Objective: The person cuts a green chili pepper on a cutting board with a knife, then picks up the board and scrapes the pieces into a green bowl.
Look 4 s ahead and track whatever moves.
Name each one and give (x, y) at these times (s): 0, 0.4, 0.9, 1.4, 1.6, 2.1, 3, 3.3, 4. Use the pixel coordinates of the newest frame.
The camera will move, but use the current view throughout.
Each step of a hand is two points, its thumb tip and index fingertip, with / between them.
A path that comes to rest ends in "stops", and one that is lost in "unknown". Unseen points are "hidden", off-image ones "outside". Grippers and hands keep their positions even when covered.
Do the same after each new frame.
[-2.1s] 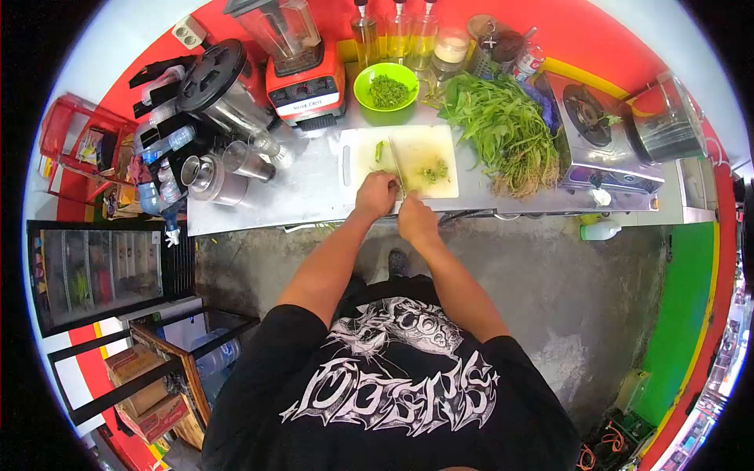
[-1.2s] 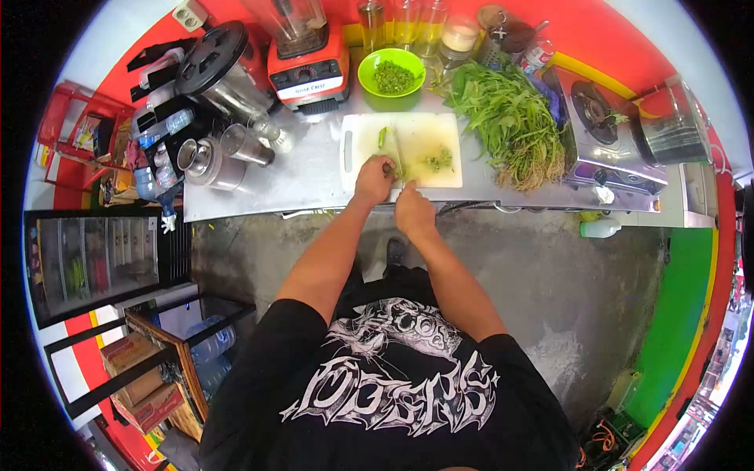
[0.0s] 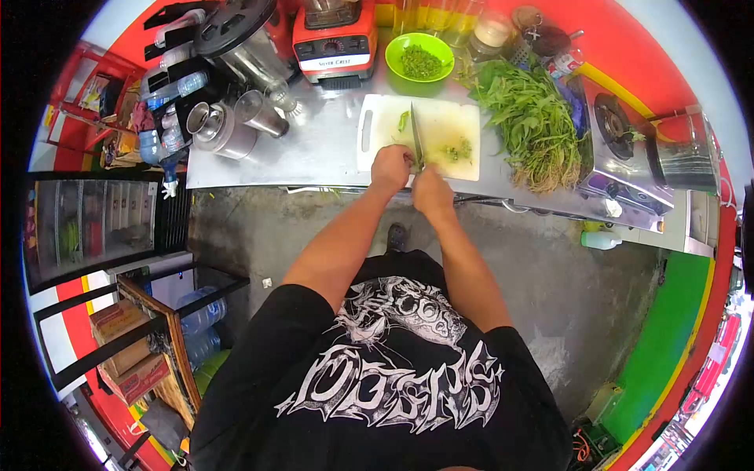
kitchen knife: (418, 141) (416, 143) (415, 144) (414, 142) (412, 144) (411, 141) (410, 142) (410, 143) (409, 166)
left hand: (407, 159)/(409, 154) (406, 159)/(409, 156) (406, 159)/(406, 154) (405, 161)/(405, 156) (403, 161)/(404, 156) (402, 162)/(406, 158) (403, 161)/(403, 156) (404, 157)/(403, 154) (377, 162)/(380, 151)
right hand: (420, 175)/(428, 176) (418, 183)/(426, 176) (416, 179)/(427, 175) (418, 179)/(425, 174) (412, 177)/(420, 177) (415, 179)/(420, 175) (412, 178)/(418, 175) (409, 178)/(420, 174) (430, 190)/(438, 181)

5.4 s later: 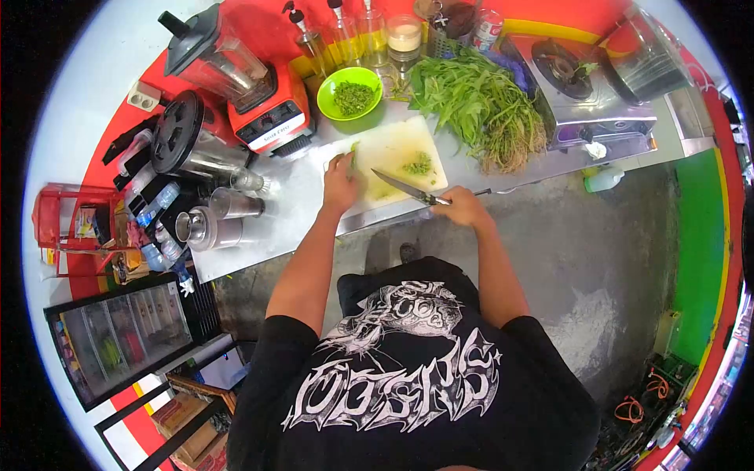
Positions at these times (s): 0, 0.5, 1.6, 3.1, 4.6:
kitchen knife: (411, 190) (404, 189) (395, 184) (396, 166) (386, 177)
green chili pepper: (353, 154) (353, 154) (358, 161) (379, 179) (372, 186)
left hand: (351, 175)/(352, 152) (350, 192)/(346, 173) (358, 189)/(356, 167) (375, 184)/(379, 176) (363, 215)/(361, 189)
right hand: (433, 210)/(442, 205) (426, 207)/(435, 205) (416, 205)/(419, 199) (410, 192)/(415, 193) (406, 208)/(411, 200)

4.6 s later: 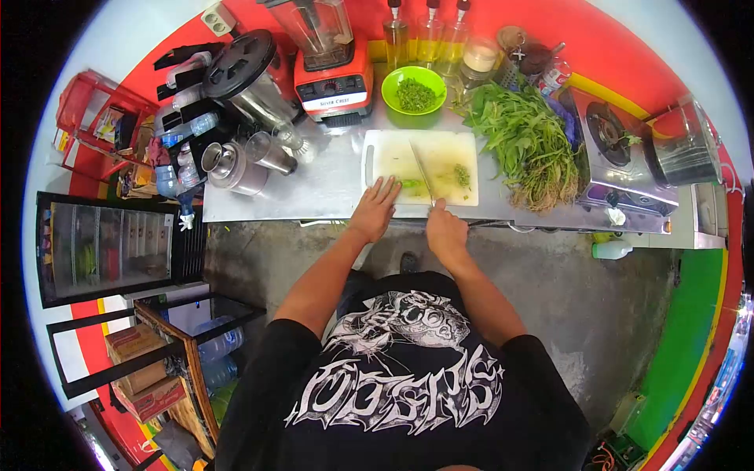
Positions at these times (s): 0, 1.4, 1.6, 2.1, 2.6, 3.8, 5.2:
kitchen knife: (425, 178) (419, 170) (421, 175) (418, 172) (415, 168) stops
right hand: (435, 212)/(441, 208) (428, 207)/(436, 198) (433, 211)/(439, 199) (427, 209)/(435, 200) (427, 205)/(433, 195) (424, 208)/(433, 198) (422, 208)/(427, 199)

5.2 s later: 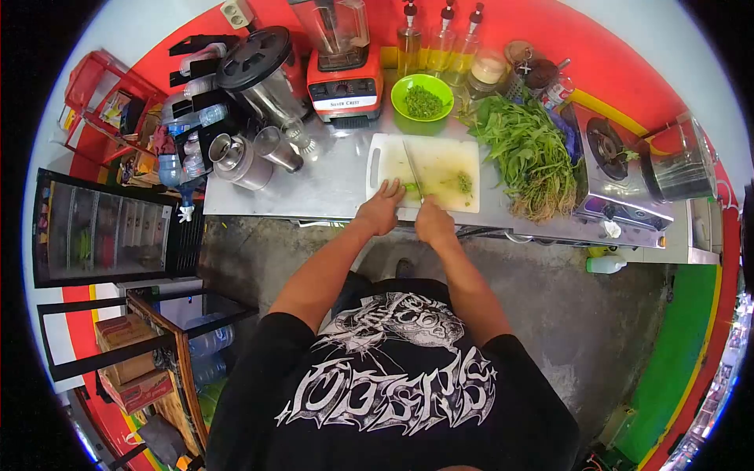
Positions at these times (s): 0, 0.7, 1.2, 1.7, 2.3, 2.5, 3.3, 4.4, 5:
kitchen knife: (416, 175) (413, 176) (412, 173) (411, 174) (408, 174) (407, 173) (408, 181) (403, 177) (444, 180)
right hand: (425, 212)/(430, 203) (422, 213)/(428, 206) (419, 210)/(425, 202) (420, 210)/(426, 200) (418, 216)/(424, 203) (413, 210)/(422, 198) (410, 214)/(421, 209) (411, 217)/(417, 209) (443, 215)/(457, 208)

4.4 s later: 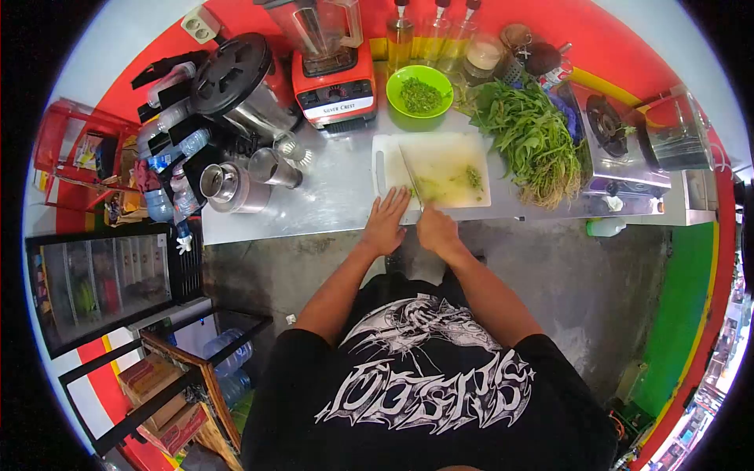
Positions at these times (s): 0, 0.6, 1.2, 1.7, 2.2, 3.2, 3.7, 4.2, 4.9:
kitchen knife: (412, 180) (453, 177) (438, 172) (437, 177) (443, 180) (429, 184) (423, 176) stops
right hand: (427, 221)/(431, 211) (457, 214)/(469, 203) (443, 202)/(451, 195) (444, 208)/(452, 199) (448, 213)/(458, 202) (435, 216)/(446, 213) (432, 211)/(440, 208) (433, 220)/(441, 210) (432, 222)/(439, 209)

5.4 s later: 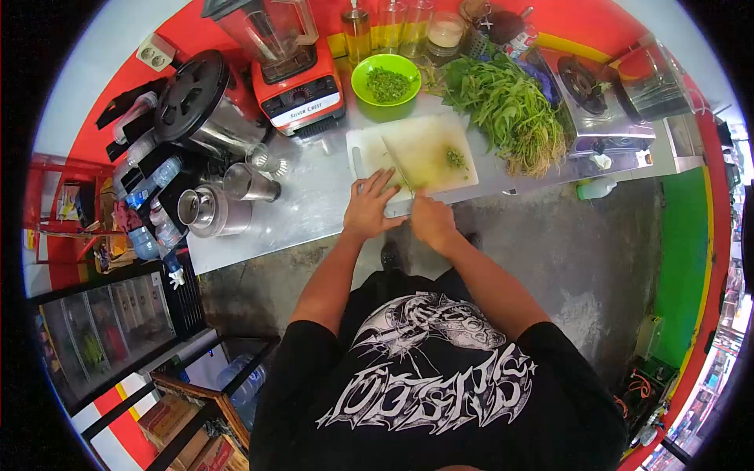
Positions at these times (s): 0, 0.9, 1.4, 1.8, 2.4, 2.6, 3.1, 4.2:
left hand: (403, 217)/(399, 185) (400, 201)/(398, 184) (397, 188)/(393, 184) (395, 188)/(393, 183) (396, 188)/(391, 184) (395, 187)/(384, 178) stops

